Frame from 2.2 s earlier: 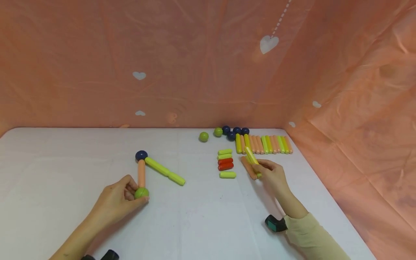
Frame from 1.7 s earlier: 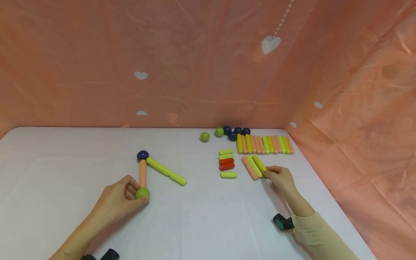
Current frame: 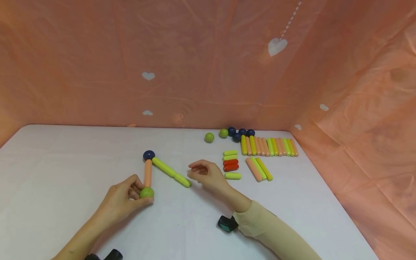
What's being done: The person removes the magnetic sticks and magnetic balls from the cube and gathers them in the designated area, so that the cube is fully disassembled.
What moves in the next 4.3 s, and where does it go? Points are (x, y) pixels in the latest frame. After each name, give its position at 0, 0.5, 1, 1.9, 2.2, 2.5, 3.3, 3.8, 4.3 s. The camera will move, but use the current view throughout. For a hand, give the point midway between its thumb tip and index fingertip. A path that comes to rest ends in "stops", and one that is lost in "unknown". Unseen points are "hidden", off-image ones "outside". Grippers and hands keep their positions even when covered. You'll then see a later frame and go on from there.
short lime magnetic stick: (183, 181) (182, 180) (189, 173) (233, 180) stops
long lime magnetic stick: (164, 168) (164, 168) (164, 168) (164, 168) (164, 168) (164, 168) (163, 167) (162, 167) (172, 170)
right hand: (186, 171) (174, 177) (179, 174) (225, 181) (220, 178) (196, 172) (158, 164) (152, 161) (161, 162)

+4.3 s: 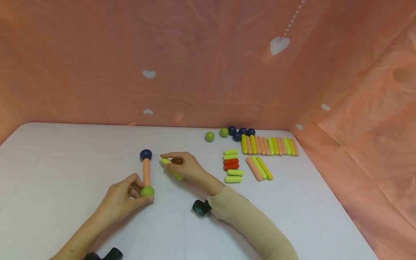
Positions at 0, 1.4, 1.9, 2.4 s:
long lime magnetic stick: (172, 169) (268, 164) (273, 169) (271, 168)
dark blue magnetic ball: (146, 155) (175, 161) (180, 164) (185, 170)
long peach magnetic stick: (146, 173) (161, 176) (163, 177) (166, 179)
right hand: (161, 161) (263, 155) (267, 162) (268, 156)

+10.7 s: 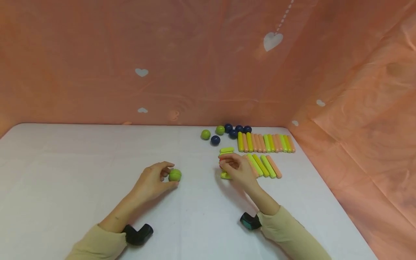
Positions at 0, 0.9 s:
left hand: (173, 176) (137, 179)
right hand: (218, 161) (177, 171)

